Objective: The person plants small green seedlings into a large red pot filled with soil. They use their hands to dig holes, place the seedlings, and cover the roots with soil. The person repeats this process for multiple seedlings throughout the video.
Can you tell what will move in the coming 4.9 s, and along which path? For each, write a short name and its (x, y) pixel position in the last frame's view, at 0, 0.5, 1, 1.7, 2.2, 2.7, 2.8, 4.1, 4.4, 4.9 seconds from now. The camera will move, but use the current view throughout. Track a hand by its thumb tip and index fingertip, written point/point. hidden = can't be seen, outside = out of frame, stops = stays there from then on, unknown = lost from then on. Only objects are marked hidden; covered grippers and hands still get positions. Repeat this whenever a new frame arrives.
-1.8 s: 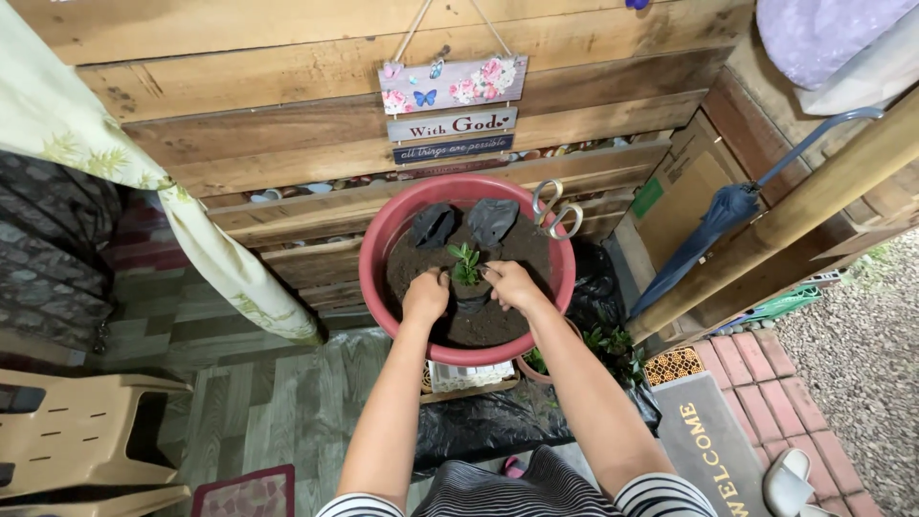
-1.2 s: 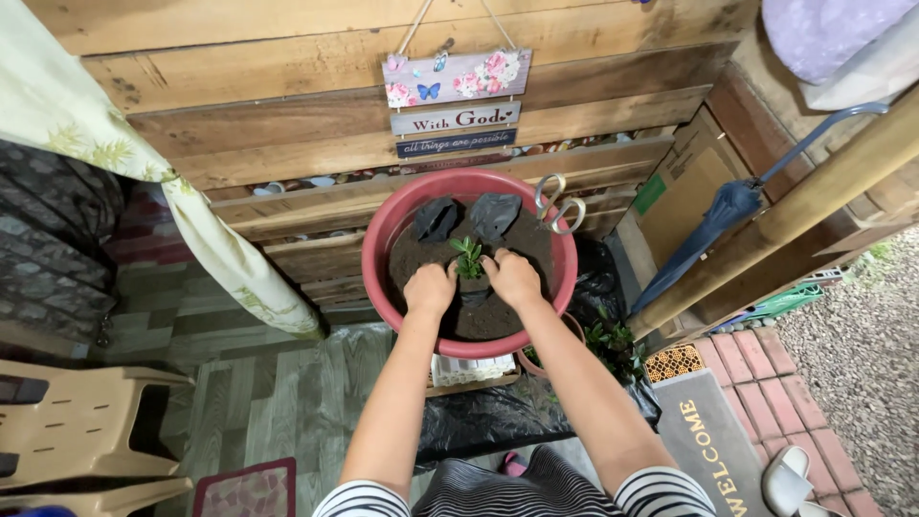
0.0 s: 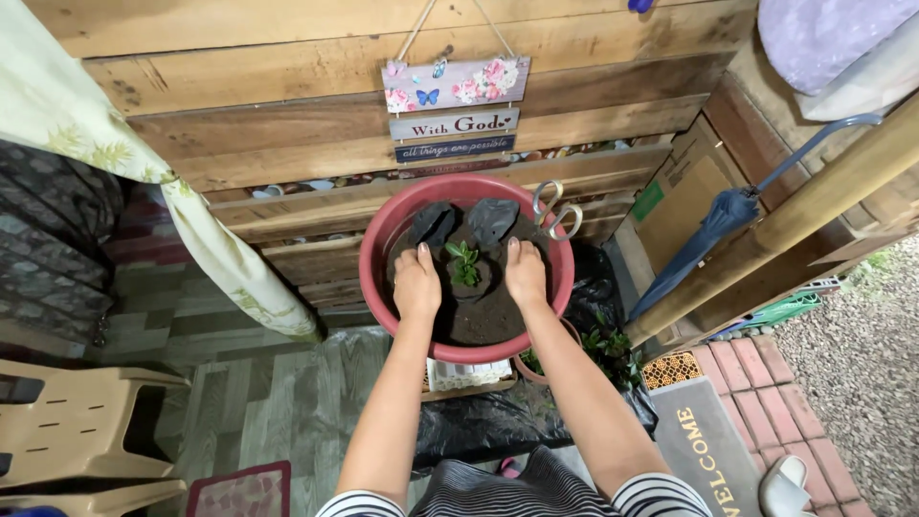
seedling in black grow bag: (467, 271) (467, 271) (468, 271) (465, 271) (465, 274) (469, 273) (473, 274) (629, 423) (629, 420) (630, 392)
left hand: (423, 248)/(417, 257) (413, 243)/(427, 267) (448, 271)/(435, 273) (423, 244)/(419, 239) (425, 259)/(417, 266) (429, 260)/(423, 260) (428, 261)/(423, 261) (424, 289)/(418, 289) (417, 295)/(417, 293) (431, 282)/(428, 283)
right hand: (512, 242)/(512, 250) (498, 249)/(495, 263) (483, 263)/(491, 277) (494, 249)/(489, 245) (485, 265)/(489, 268) (491, 284)/(486, 287) (496, 282)/(491, 280) (652, 429)/(648, 419) (650, 422)/(645, 411) (651, 402)/(656, 392)

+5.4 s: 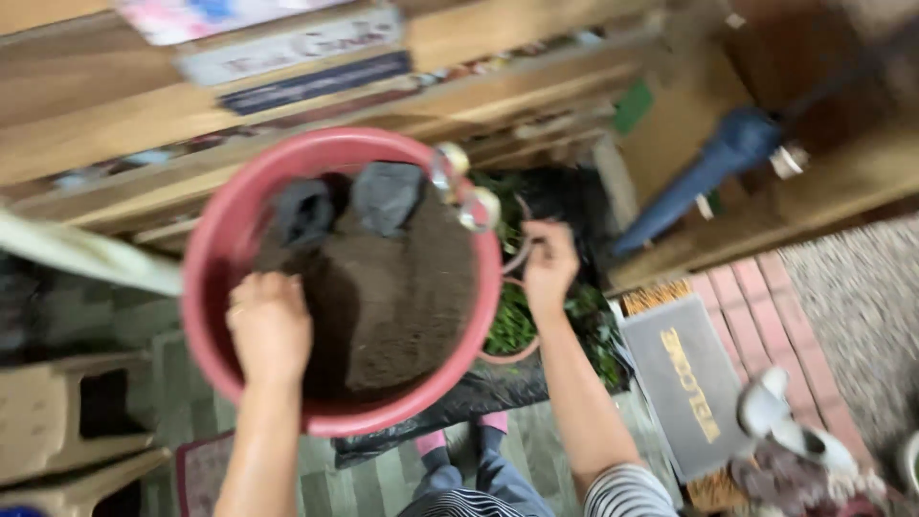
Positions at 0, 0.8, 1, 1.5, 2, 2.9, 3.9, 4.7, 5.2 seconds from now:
black plastic grow bag: (386, 197) (378, 206) (366, 230) (374, 250) (286, 222) (357, 246) (371, 267) (365, 270) (376, 274)
left hand: (293, 279)/(281, 292) (300, 270)/(286, 235) (302, 275)/(285, 227) (332, 275)/(322, 262) (257, 269)/(208, 238) (314, 263)/(295, 226) (322, 283)/(340, 267) (327, 273)/(334, 247) (341, 276)/(343, 252)
right hand: (538, 243)/(529, 227) (382, 215)/(376, 196) (379, 217)/(380, 194) (375, 228)/(391, 211) (371, 214)/(377, 176) (377, 263)/(385, 249) (422, 322)/(402, 286) (387, 290)/(358, 276) (387, 289)/(367, 280)

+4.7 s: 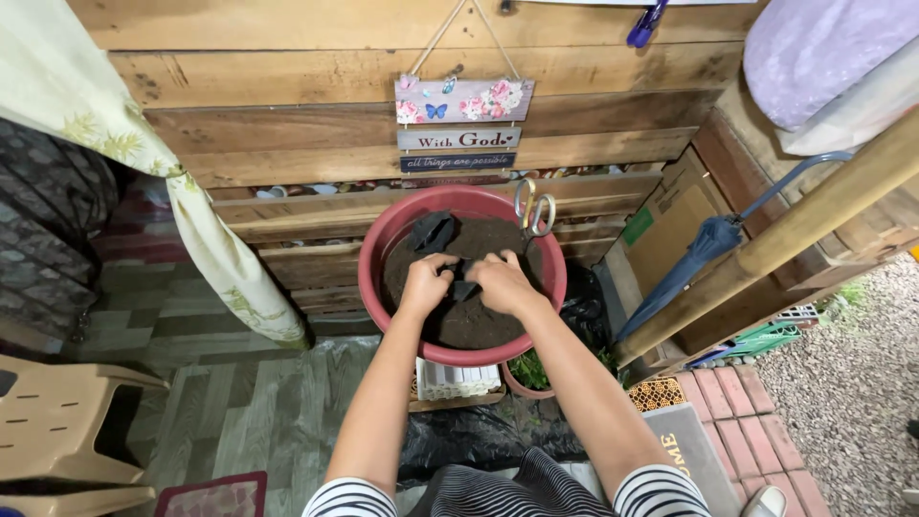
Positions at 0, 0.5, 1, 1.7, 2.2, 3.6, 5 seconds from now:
right hand: (486, 289)/(467, 279) (488, 287)/(476, 279) (461, 342)/(455, 302) (477, 271)/(469, 263) (475, 280)/(482, 279) (451, 274)/(454, 259) (463, 269)/(458, 260)

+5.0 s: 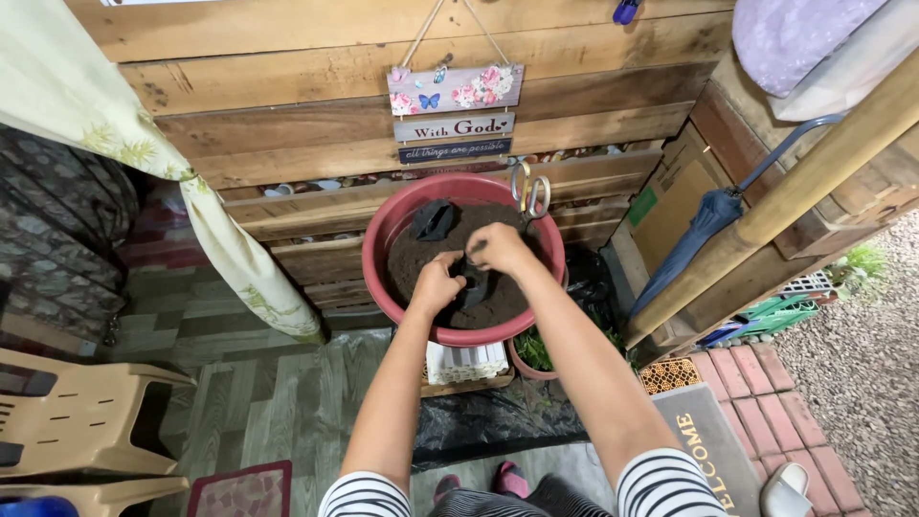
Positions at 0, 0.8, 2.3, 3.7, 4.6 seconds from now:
black plastic grow bag: (470, 284) (465, 283) (474, 276) (483, 279) (416, 237)
left hand: (461, 280)/(462, 253) (453, 275)/(460, 251) (446, 261)/(441, 259) (466, 281)/(448, 262) (381, 215)/(382, 232)
right hand: (473, 261)/(468, 252) (478, 334)/(495, 316) (451, 336)/(444, 331) (516, 268)/(504, 261) (409, 287)/(417, 283)

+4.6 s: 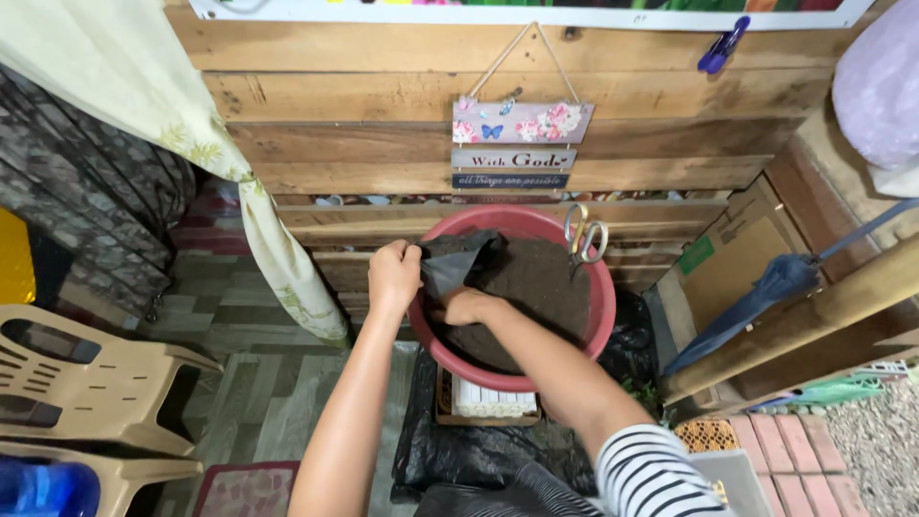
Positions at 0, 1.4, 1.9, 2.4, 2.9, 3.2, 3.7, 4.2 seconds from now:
black plastic grow bag: (447, 270) (512, 326) (506, 325) (502, 322) (506, 326) stops
left hand: (415, 245)/(414, 261) (500, 327)/(508, 304) (490, 326)/(495, 300) (491, 308)/(473, 305) (494, 309)/(485, 313) (492, 310)/(479, 306) (497, 296)/(482, 301) (482, 287)/(482, 299)
right hand: (434, 315)/(442, 310) (509, 317)/(506, 307) (525, 317)/(526, 313) (539, 374)/(525, 342) (515, 325)/(511, 306) (521, 333)/(532, 338) (525, 378)/(530, 341) (522, 325)/(519, 313)

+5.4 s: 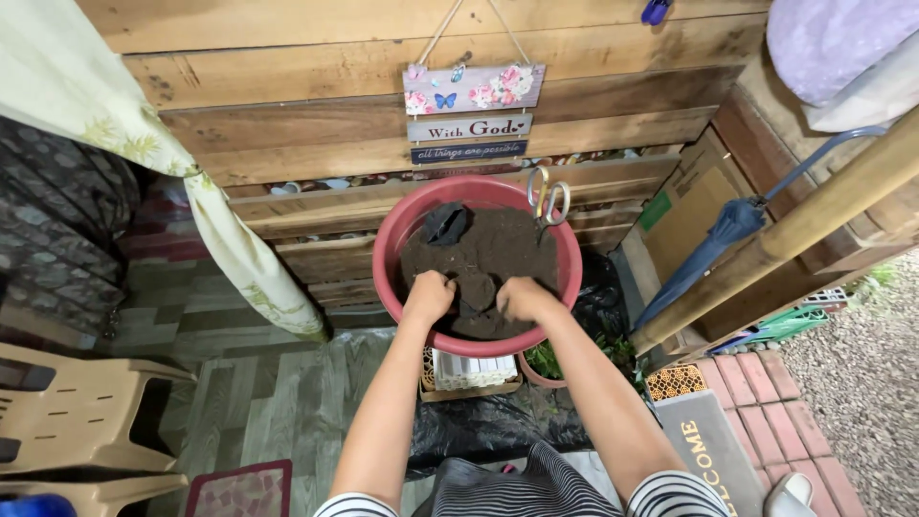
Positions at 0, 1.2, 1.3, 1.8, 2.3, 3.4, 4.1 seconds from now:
leafy green seedling cutting: hidden hidden hidden hidden hidden (601, 281) (483, 238)
left hand: (454, 282)/(449, 286) (478, 278)/(450, 271) (476, 273)/(449, 277) (465, 272)/(446, 280) (466, 278)/(450, 283) (462, 261)/(449, 253) (448, 259)/(452, 251)
right hand: (512, 319)/(500, 308) (498, 285)/(510, 290) (494, 293)/(500, 296) (506, 286)/(506, 280) (570, 337)/(566, 333) (625, 282)/(625, 279) (529, 245)/(528, 243)

